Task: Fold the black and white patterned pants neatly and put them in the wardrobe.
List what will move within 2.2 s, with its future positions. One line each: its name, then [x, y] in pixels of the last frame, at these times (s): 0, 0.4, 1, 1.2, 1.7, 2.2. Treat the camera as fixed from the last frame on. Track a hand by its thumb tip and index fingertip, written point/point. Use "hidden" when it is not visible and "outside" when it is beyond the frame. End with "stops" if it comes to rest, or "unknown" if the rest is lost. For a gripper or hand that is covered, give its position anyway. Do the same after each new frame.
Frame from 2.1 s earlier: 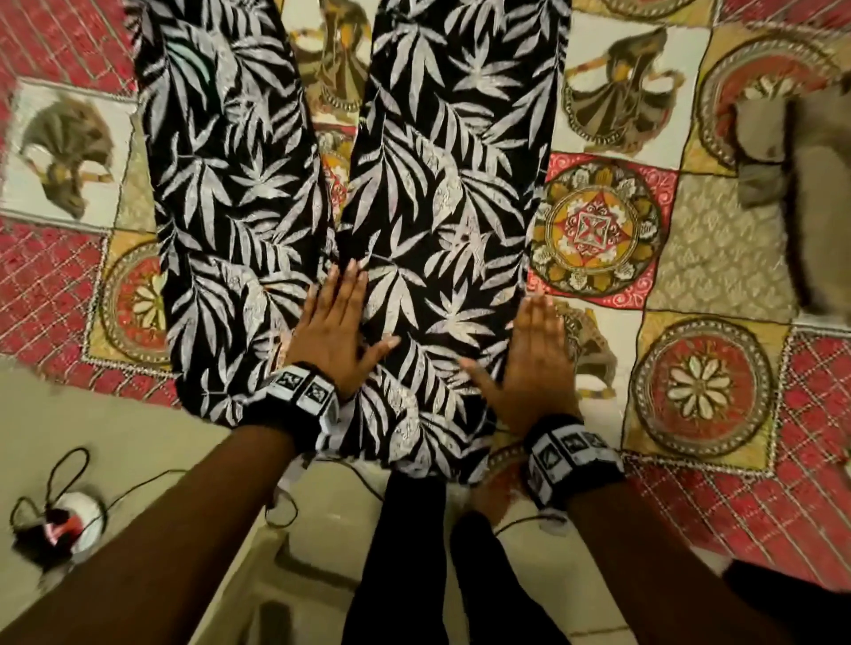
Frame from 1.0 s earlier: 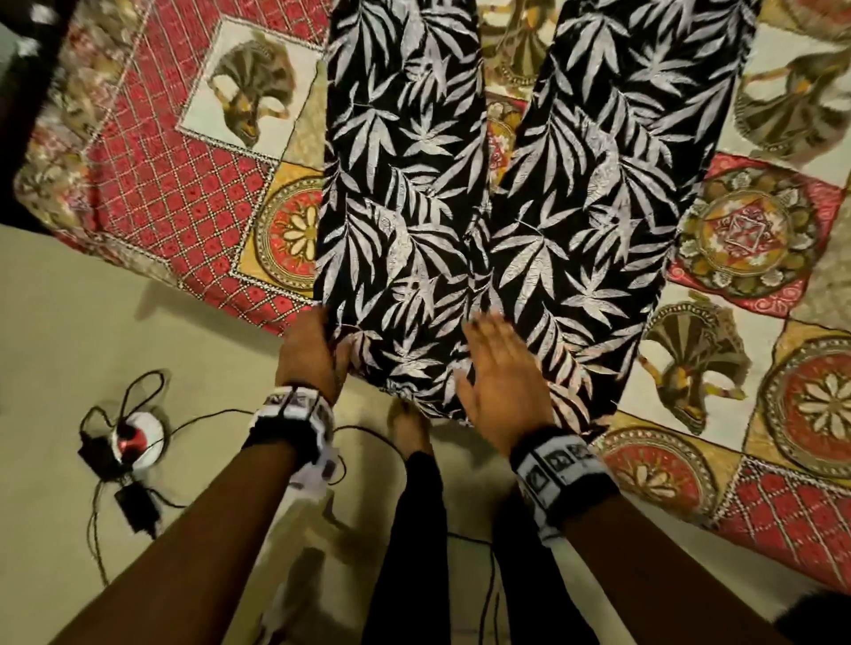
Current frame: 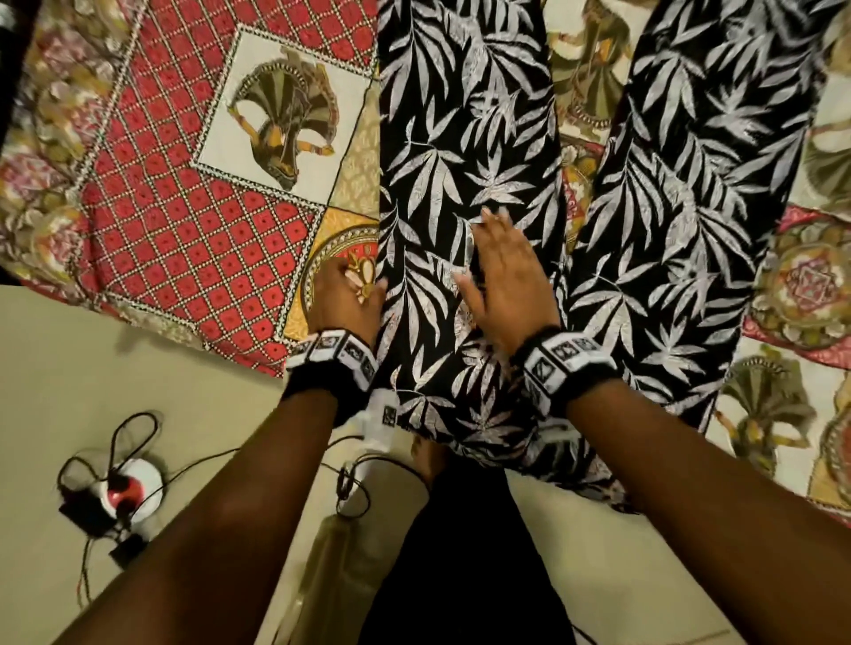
black and white leaf-patterned pants: [532, 226] [517, 193] [485, 242] [473, 221] [488, 165] [493, 194]
left hand: [382, 279]/[350, 266] [340, 270]/[338, 281] [369, 94]/[358, 123] [360, 77]/[347, 105] outside [431, 24]/outside
right hand: [458, 272]/[480, 222] [489, 251]/[531, 205] [471, 130]/[498, 78] [469, 91]/[509, 45] [449, 10]/outside [454, 30]/outside

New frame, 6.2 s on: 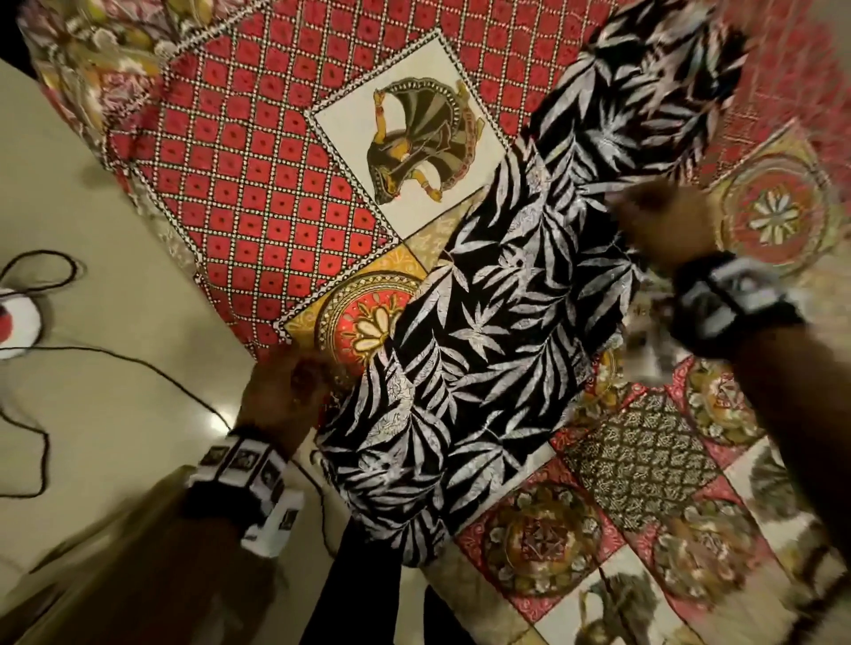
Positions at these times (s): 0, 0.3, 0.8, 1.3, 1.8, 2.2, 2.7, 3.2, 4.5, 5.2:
black and white leaf-patterned pants: [512, 286] [521, 283] [506, 275] [471, 315] [460, 327] [446, 342] [498, 285] stops
left hand: [322, 378]/[321, 361] [430, 331]/[395, 323] [422, 352]/[405, 340] [345, 405]/[332, 412] [317, 413]/[307, 426] [298, 488]/[295, 469] [273, 471]/[287, 444] [392, 430]/[397, 369] [535, 179]/[533, 114] [589, 107]/[613, 49]
right hand: [619, 184]/[620, 219] [541, 400]/[540, 419] [518, 428]/[510, 421] [450, 517]/[448, 523] [437, 537]/[441, 533] [366, 555]/[387, 578] [386, 574]/[384, 570] [416, 460]/[466, 436] [571, 235]/[620, 214] [651, 140]/[711, 134]

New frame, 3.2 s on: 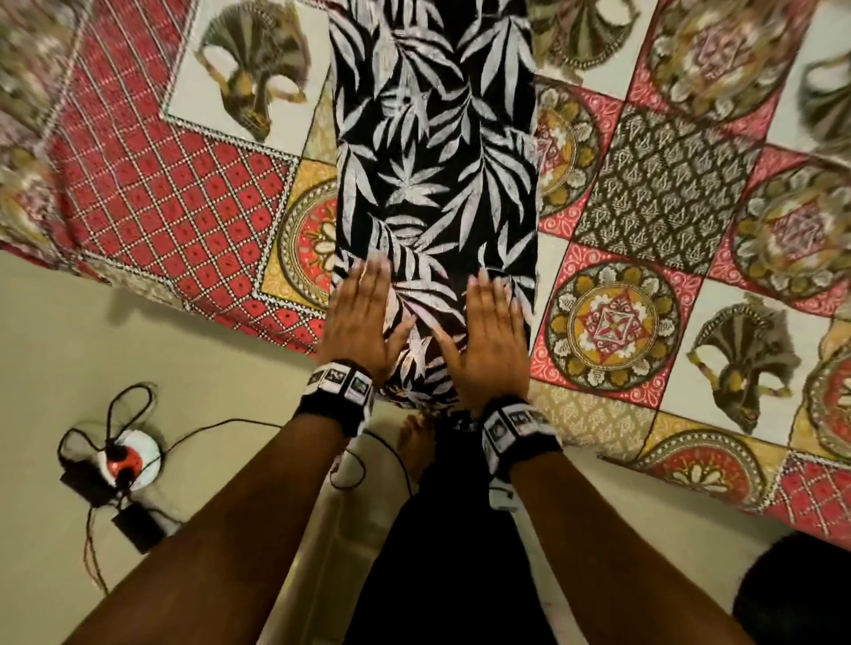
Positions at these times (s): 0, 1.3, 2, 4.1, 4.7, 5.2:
black and white leaf-patterned pants: [436, 160] [436, 160] [436, 160] hidden [445, 258] [443, 243]
left hand: [405, 316]/[377, 268] [369, 14]/outside outside unknown
right hand: [440, 326]/[472, 280] [438, 36]/outside outside unknown

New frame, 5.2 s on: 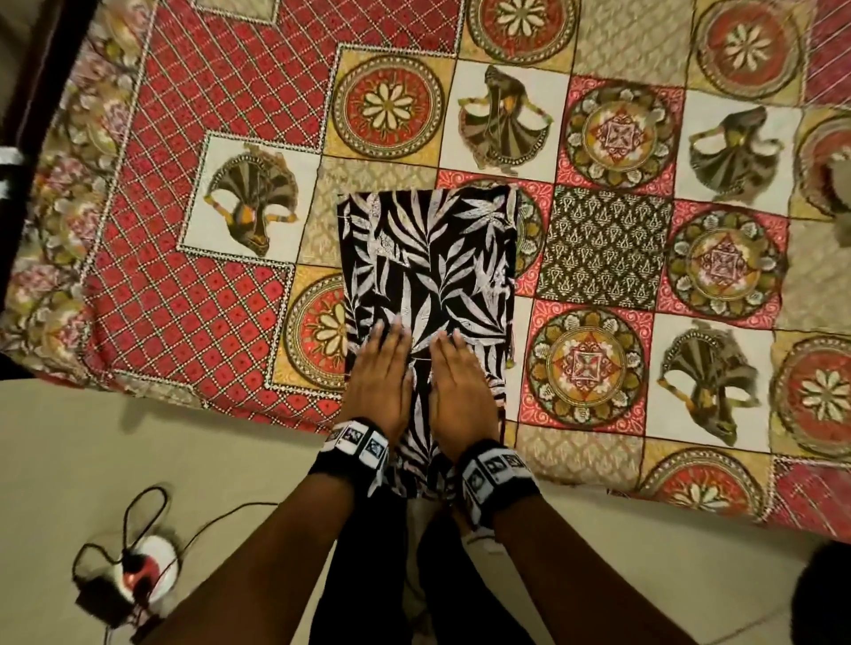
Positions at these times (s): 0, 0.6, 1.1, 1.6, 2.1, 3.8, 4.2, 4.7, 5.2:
black and white leaf-patterned pants: [425, 319] [425, 319] [425, 319] [425, 319] [421, 314] [548, 141] [560, 105] [557, 57] [555, 101]
left hand: [409, 372]/[401, 333] [404, 293]/[391, 249] [392, 237]/[383, 189] [356, 205]/[350, 183] [335, 193]/[333, 205] [301, 35]/[401, 42] [457, 16]/[440, 45] outside outside
right hand: [436, 387]/[433, 342] [420, 298]/[429, 262] [399, 251]/[419, 210] [451, 241]/[498, 197] [497, 214]/[522, 186] outside outside outside outside

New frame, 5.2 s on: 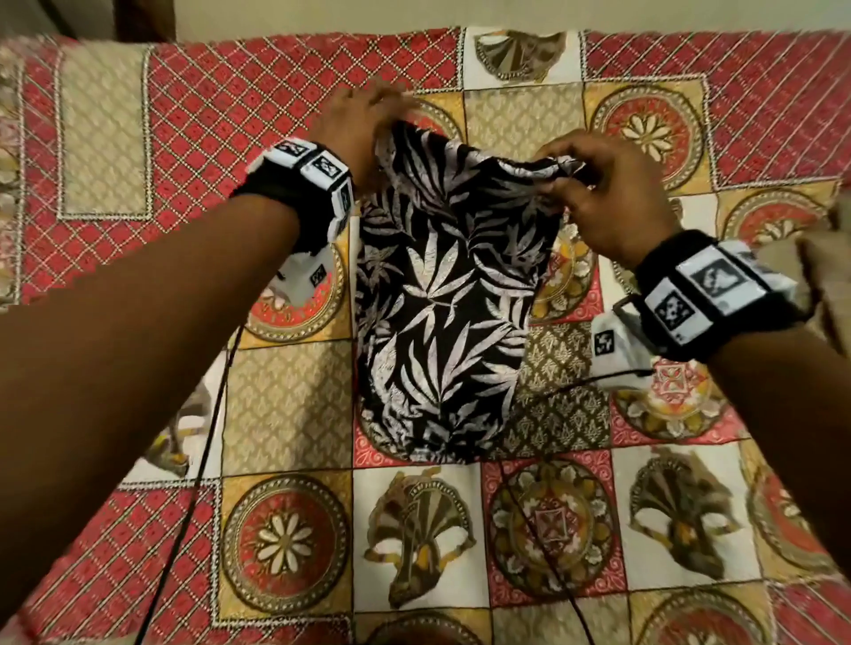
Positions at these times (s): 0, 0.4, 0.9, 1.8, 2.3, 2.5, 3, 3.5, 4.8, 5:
black and white leaf-patterned pants: [449, 286] [454, 305] [448, 364] [451, 362] [451, 362] [451, 362] [454, 363] [456, 364] hidden hidden
left hand: [384, 174]/[411, 103] [354, 199]/[323, 200] [341, 448]/[360, 428] [425, 360]/[396, 305] [433, 353]/[399, 277] [433, 357]/[393, 271] [448, 305]/[440, 267] [460, 308]/[430, 298] unknown
right hand: [550, 180]/[536, 159] [575, 219]/[568, 193] [554, 444]/[544, 438] [470, 357]/[518, 307] [426, 375]/[452, 317] [453, 373]/[499, 306] [482, 465]/[478, 471] [442, 413]/[439, 429] unknown

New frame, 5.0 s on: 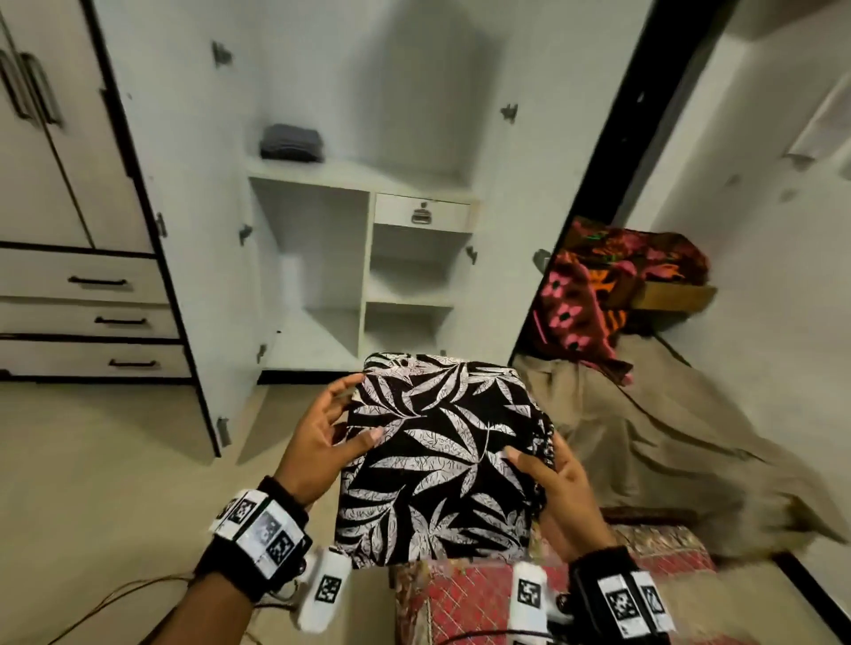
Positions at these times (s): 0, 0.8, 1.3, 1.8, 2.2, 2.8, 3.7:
black and white leaf-patterned pants: [441, 459] [359, 243] [369, 198] [365, 143] [362, 152] [345, 152] [350, 134]
left hand: [387, 438]/[366, 379] [322, 239]/[315, 213] [337, 200]/[333, 182] [339, 140]/[337, 127] [351, 162]/[353, 159] [328, 166]/[333, 156] [399, 198]/[407, 196]
right hand: [509, 461]/[514, 425] [390, 251]/[396, 242] [391, 197]/[395, 195] [387, 139]/[386, 136] [369, 162]/[374, 157] [354, 170]/[358, 156] [418, 198]/[421, 199]

